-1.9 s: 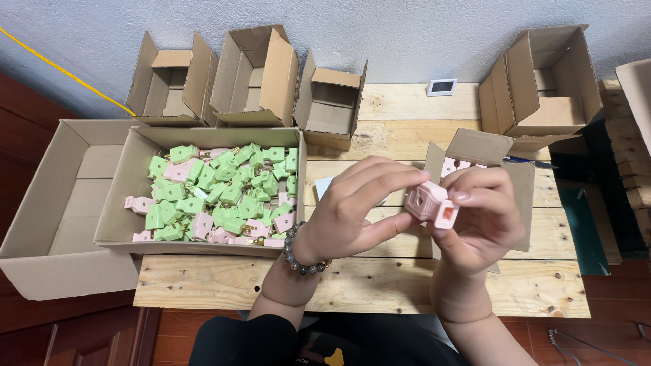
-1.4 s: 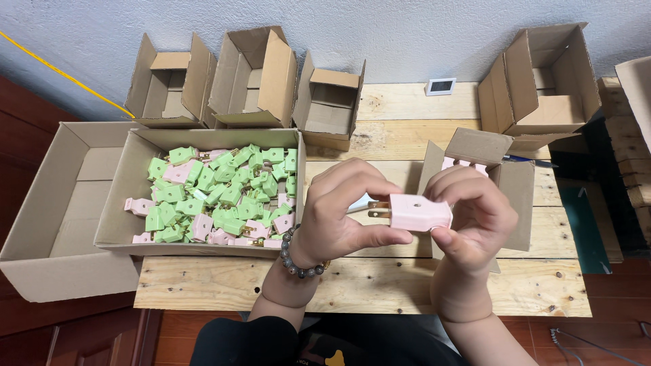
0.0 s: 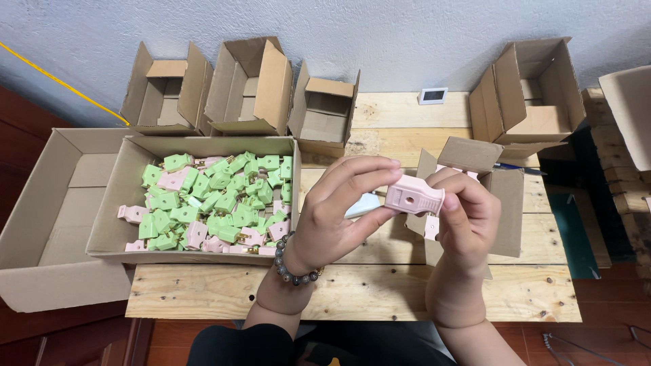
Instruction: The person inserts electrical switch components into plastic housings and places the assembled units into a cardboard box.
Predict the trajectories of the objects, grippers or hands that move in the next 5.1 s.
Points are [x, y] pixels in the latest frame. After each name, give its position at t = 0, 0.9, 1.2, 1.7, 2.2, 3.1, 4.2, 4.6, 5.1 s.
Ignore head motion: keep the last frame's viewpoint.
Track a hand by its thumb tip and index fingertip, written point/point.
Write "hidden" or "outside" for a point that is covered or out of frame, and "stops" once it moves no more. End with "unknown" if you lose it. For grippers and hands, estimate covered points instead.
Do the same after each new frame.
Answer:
pink plug: [414, 196] [411, 201] [396, 214] [351, 190] [335, 187] hidden hidden hidden [342, 186]
left hand: [399, 203]/[402, 175] [402, 209]/[403, 181] [410, 243]/[396, 198] [362, 199]/[364, 162] [336, 188]/[331, 179] [337, 195]/[332, 177] [329, 187]/[330, 188] [336, 181]/[336, 184] [346, 199]/[338, 180]
right hand: [445, 194]/[429, 206] [441, 201]/[426, 218] [414, 198]/[400, 212] [350, 198]/[378, 170] [344, 203]/[365, 158] [342, 203]/[357, 165] [343, 200]/[356, 165] [340, 202]/[356, 164] [342, 207]/[358, 167]

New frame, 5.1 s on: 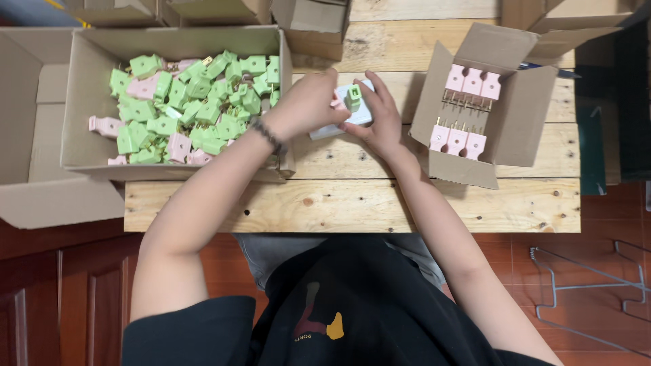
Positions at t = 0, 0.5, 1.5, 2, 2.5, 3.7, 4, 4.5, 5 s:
pink plug: [336, 102] [355, 178] [471, 116] [463, 116] stops
left hand: [340, 117]/[332, 95] [352, 186]/[349, 163] [381, 206]/[382, 203] stops
right hand: [337, 128]/[356, 81] [363, 200]/[389, 159] [479, 125]/[480, 113] [483, 122]/[476, 113] [482, 125]/[474, 123] [469, 139]/[468, 130] [489, 125]/[489, 118] stops

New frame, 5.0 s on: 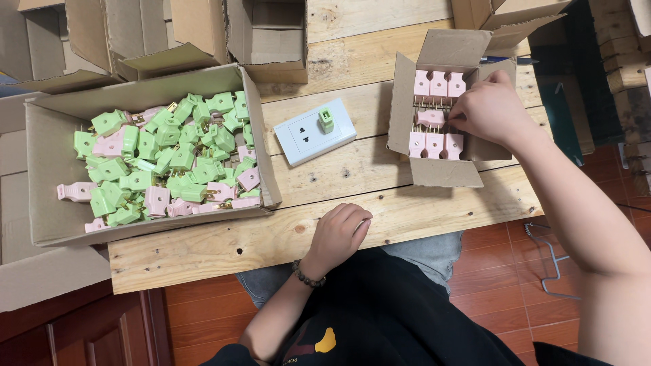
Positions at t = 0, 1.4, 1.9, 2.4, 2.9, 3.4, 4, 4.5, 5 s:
pink plug: [431, 119] [433, 116] [439, 117] [437, 118] [435, 119] [433, 118] [443, 142] stops
small cardboard box of pink plugs: [445, 112] [445, 112] [445, 112] [445, 112] [445, 112] [445, 112] [445, 112] [447, 117] [433, 146]
right hand: [456, 125]/[456, 121] [456, 116]/[469, 126] [477, 119]/[478, 120] [459, 115]/[447, 117] [455, 127]/[446, 123] [456, 131]/[443, 126] [456, 154]/[451, 137] [390, 205]/[403, 166] [433, 218]/[442, 196]

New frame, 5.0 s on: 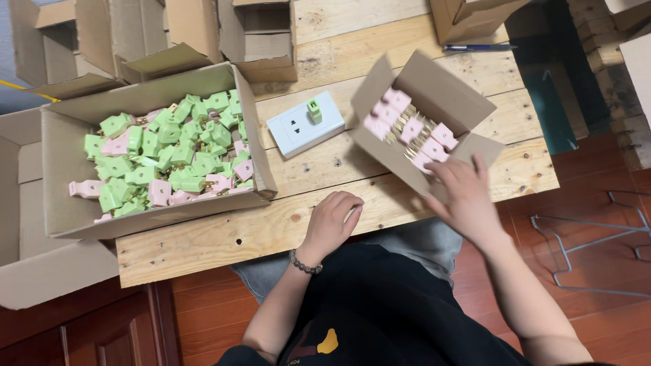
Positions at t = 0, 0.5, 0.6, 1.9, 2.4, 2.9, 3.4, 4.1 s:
small cardboard box of pink plugs: [419, 128] [428, 161] [430, 159] [426, 154] [424, 156] [431, 154] [455, 190] [476, 150]
small empty cardboard box: [259, 38] [259, 38] [259, 38] [259, 38] [259, 38] [259, 38] [259, 38] outside
left hand: [359, 208]/[361, 206] [359, 197]/[356, 176] [377, 208]/[357, 168] [391, 178]/[387, 143] [380, 208]/[397, 162] [368, 162]/[401, 150] [386, 191]/[411, 159] outside
right hand: [422, 195]/[428, 173] [476, 191]/[535, 151] [472, 193]/[534, 149] [453, 166]/[493, 105] [448, 191]/[461, 149] [463, 181]/[459, 133] [472, 200]/[487, 171] [485, 192]/[482, 193]

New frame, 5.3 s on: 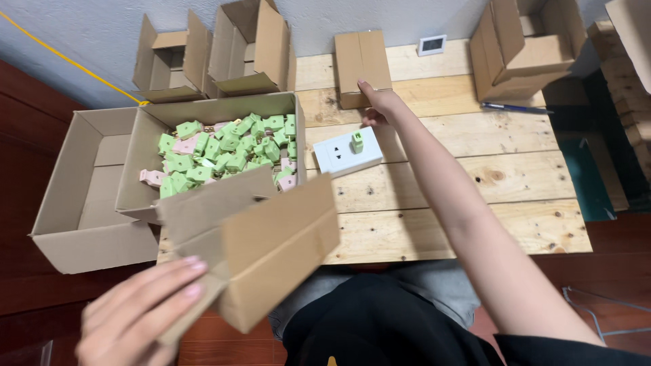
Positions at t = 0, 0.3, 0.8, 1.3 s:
small empty cardboard box: [262, 249] [375, 223] [463, 200] [456, 210]
left hand: [186, 300]/[199, 279] [330, 239]/[364, 234] [496, 266]/[503, 239] [436, 256]/[441, 202]
right hand: [361, 81]/[364, 115] [425, 119]/[444, 151] [556, 196]/[551, 191] [453, 270]/[467, 203]

